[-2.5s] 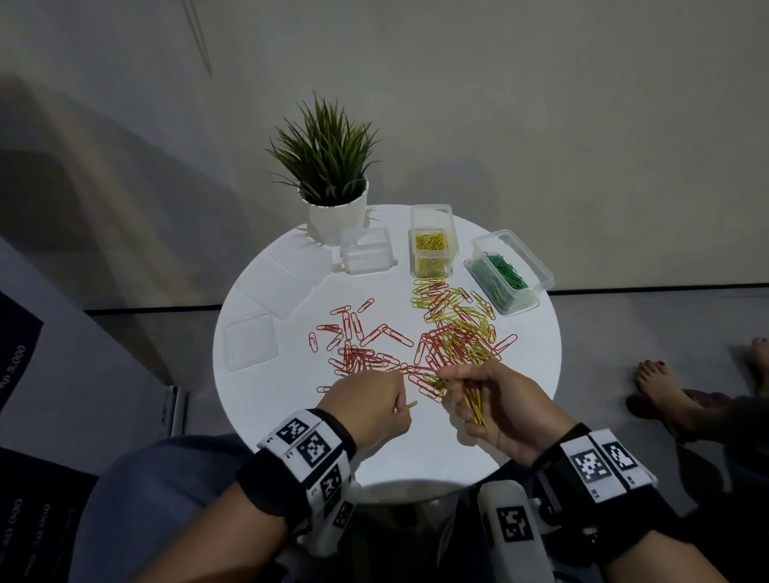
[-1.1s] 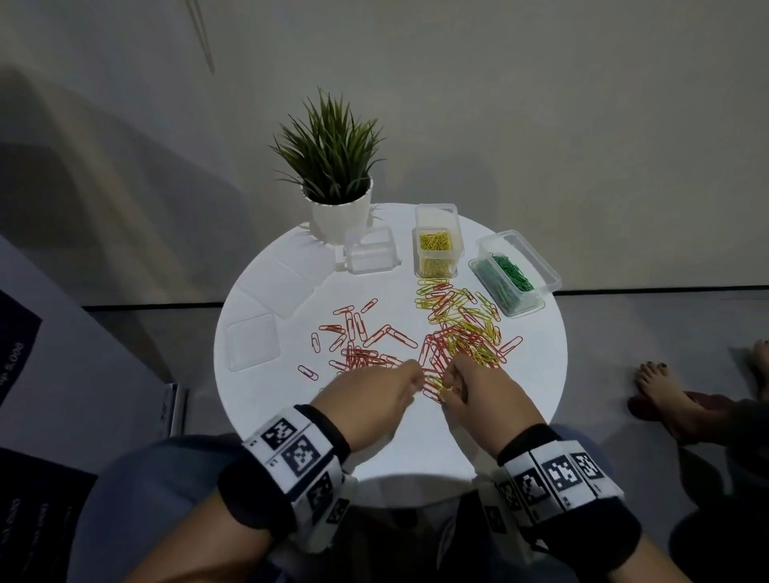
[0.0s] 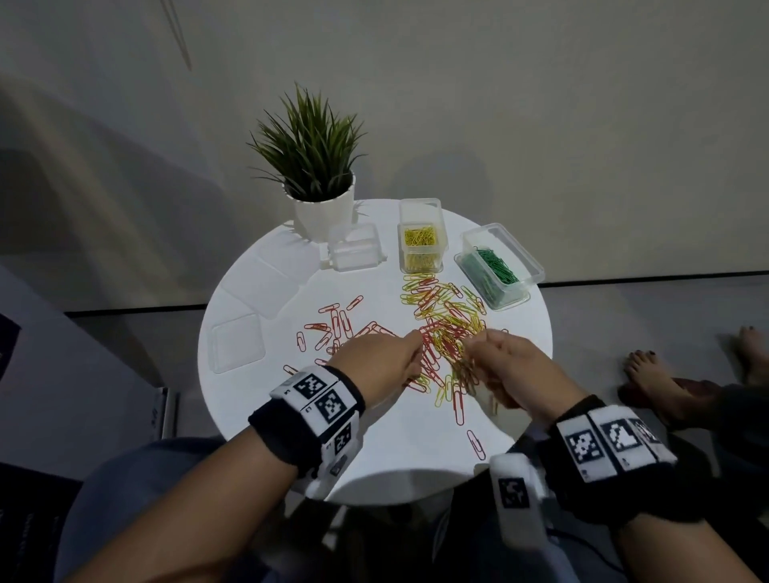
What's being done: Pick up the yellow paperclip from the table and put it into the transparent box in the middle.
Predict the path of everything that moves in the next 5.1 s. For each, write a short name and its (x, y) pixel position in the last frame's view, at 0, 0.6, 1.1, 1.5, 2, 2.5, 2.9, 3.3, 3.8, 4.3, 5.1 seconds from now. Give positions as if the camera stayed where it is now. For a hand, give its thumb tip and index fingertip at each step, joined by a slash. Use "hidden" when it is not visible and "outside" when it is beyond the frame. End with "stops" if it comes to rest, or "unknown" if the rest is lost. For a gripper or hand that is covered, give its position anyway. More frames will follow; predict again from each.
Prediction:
bunch of yellow paperclips: hidden hidden hidden hidden (442, 390) (467, 380) (481, 370) (496, 359) hidden hidden hidden
few yellow paperclips: hidden hidden (344, 326) hidden hidden hidden hidden (386, 349) hidden hidden hidden
small red paperclip: (476, 445) (405, 413) (388, 419) stops
left hand: (417, 358)/(412, 356) (372, 351)/(367, 354) (348, 300)/(342, 331) (379, 316)/(367, 345) (467, 348)/(468, 352) (429, 384)/(413, 383) (400, 356)/(394, 364) (403, 317)/(396, 335) (428, 360)/(426, 356) (398, 350)/(400, 363) (379, 312)/(373, 331)
right hand: (464, 339)/(473, 361) (402, 415)/(431, 410) (453, 368)/(440, 372) (426, 361)/(416, 363) (435, 331)/(432, 348) (467, 358)/(454, 371) (431, 361)/(429, 363) (484, 324)/(482, 339) (529, 370)/(495, 368) (477, 374)/(486, 378) (480, 360)/(502, 379)

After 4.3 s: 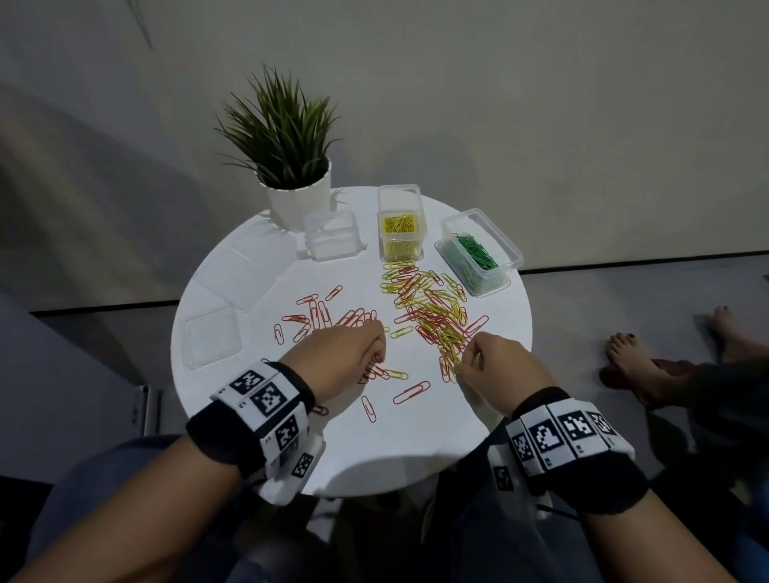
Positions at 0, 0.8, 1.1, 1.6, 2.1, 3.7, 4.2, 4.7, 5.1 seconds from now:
left hand: (378, 340)/(380, 353) (357, 301)/(351, 321) (386, 297)/(380, 325) (425, 373)/(416, 368) (418, 377)/(413, 374) unknown
right hand: (458, 361)/(466, 365) (460, 347)/(481, 366) (458, 388)/(481, 389) (469, 365)/(478, 367) (469, 354)/(475, 362) (458, 303)/(450, 311) (454, 366)/(452, 366) (455, 366)/(449, 361) (433, 337)/(430, 344)

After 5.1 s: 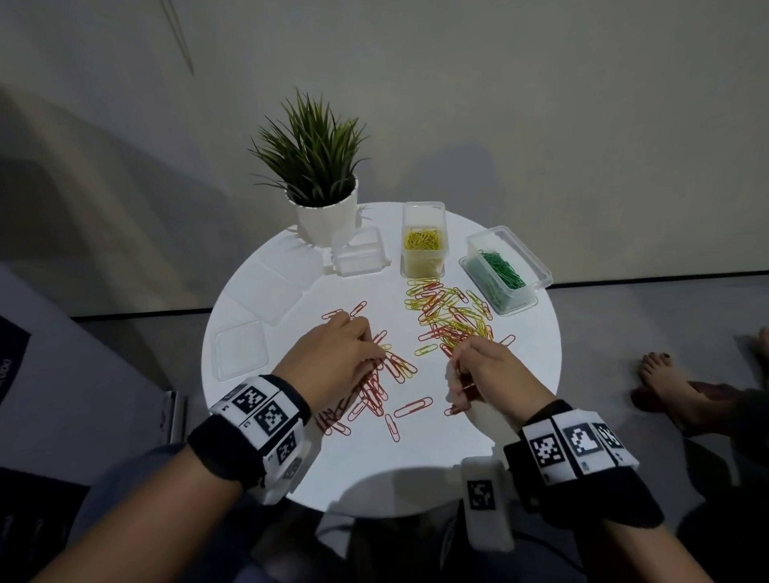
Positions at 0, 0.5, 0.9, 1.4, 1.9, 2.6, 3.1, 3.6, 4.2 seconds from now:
left hand: (376, 359)/(390, 351) (381, 364)/(393, 364) (384, 341)/(386, 334) (381, 326)/(379, 330) (344, 325)/(358, 329) (424, 350)/(419, 349) (387, 307)/(393, 312) (405, 335)/(402, 352) (414, 367)/(410, 370)
right hand: (459, 357)/(455, 365) (425, 371)/(428, 366) (409, 368)/(411, 367) (405, 359)/(420, 363) (411, 340)/(418, 341) (504, 334)/(500, 353) (484, 357)/(488, 355) (445, 361)/(462, 357) (447, 370)/(456, 368)

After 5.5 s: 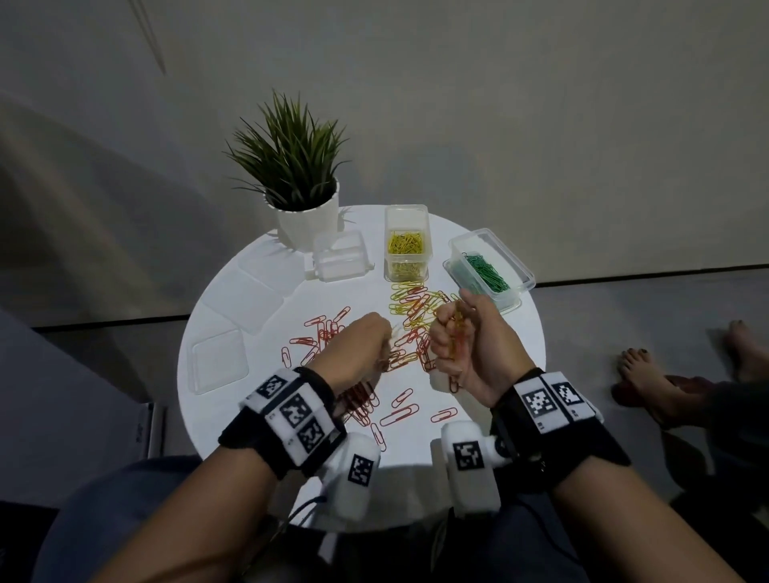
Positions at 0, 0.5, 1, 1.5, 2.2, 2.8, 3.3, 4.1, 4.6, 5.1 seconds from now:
bunch of yellow paperclips: (455, 331) (455, 361) hidden hidden (441, 360) hidden hidden (451, 361) hidden hidden
left hand: (387, 328)/(383, 347) (402, 323)/(404, 340) (402, 337)/(408, 355) (408, 344)/(411, 368) (434, 342)/(430, 341) (461, 382)/(460, 372) (459, 365)/(461, 359) (417, 311)/(415, 307) (352, 278)/(354, 296) (412, 216)/(412, 208)
right hand: (453, 298)/(447, 319) (454, 316)/(441, 335) (431, 324)/(418, 368) (418, 319)/(408, 335) (448, 318)/(422, 314) (437, 326)/(410, 321) (431, 339)/(407, 323) (443, 325)/(432, 326) (402, 205)/(399, 212) (460, 286)/(440, 276)

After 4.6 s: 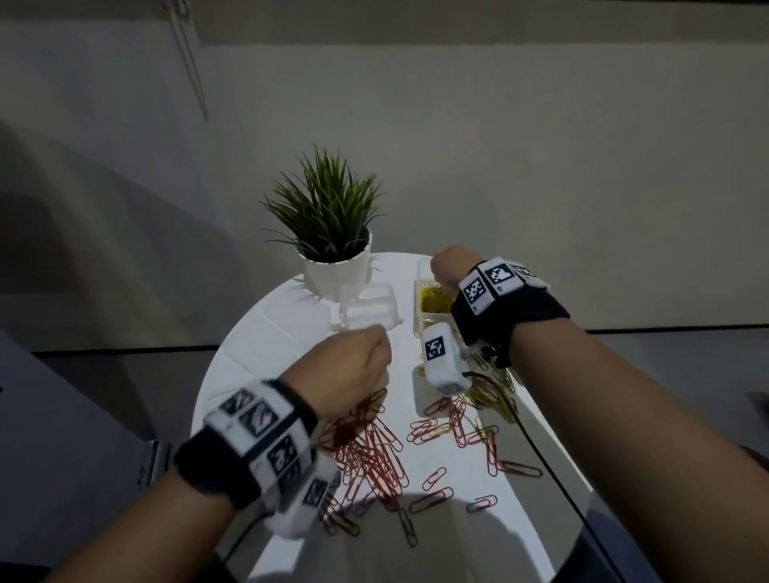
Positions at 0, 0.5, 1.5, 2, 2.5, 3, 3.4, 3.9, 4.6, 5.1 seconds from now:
bunch of yellow paperclips: hidden hidden (492, 439) (498, 408) hidden hidden hidden hidden hidden hidden
left hand: (386, 343)/(387, 360) (447, 273)/(445, 262) (420, 432)/(420, 433) (426, 420)/(424, 419) (416, 405)/(412, 408) (376, 400)/(372, 401) (414, 387)/(421, 395) (442, 378)/(456, 379) (442, 419)/(474, 409) (444, 414)/(449, 411)
right hand: (438, 262)/(433, 267) (502, 356)/(478, 342) (496, 435)/(490, 432) (506, 415)/(491, 411) (469, 418)/(467, 428) (410, 430)/(416, 425) (446, 434)/(457, 429) (442, 448)/(459, 446) (507, 400)/(512, 392) (510, 418)/(514, 425)

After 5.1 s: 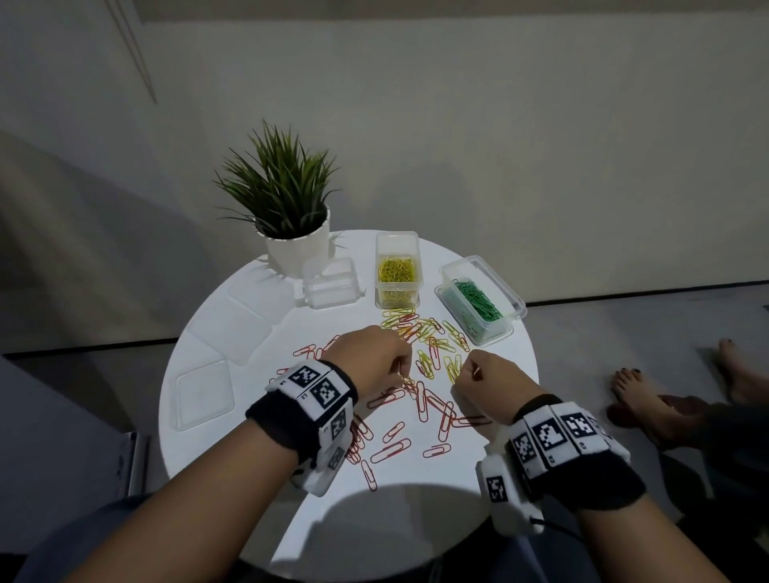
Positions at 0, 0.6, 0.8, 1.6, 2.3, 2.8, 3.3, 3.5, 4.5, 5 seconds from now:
bunch of yellow paperclips: hidden (448, 372) hidden hidden hidden (471, 367) hidden hidden hidden hidden
left hand: (403, 374)/(408, 372) (403, 366)/(406, 368) (400, 368)/(404, 360) (374, 356)/(385, 367) (376, 363)/(371, 362) (350, 323)/(358, 325) (403, 353)/(382, 357) (427, 350)/(402, 343) (404, 365)/(398, 366) (382, 299)/(373, 316)
right hand: (464, 373)/(467, 379) (435, 347)/(435, 355) (478, 352)/(465, 364) (444, 375)/(452, 378) (441, 368)/(445, 363) (465, 347)/(469, 346) (434, 370)/(457, 372) (441, 375)/(450, 372) (461, 355)/(433, 353) (448, 359)/(453, 339)

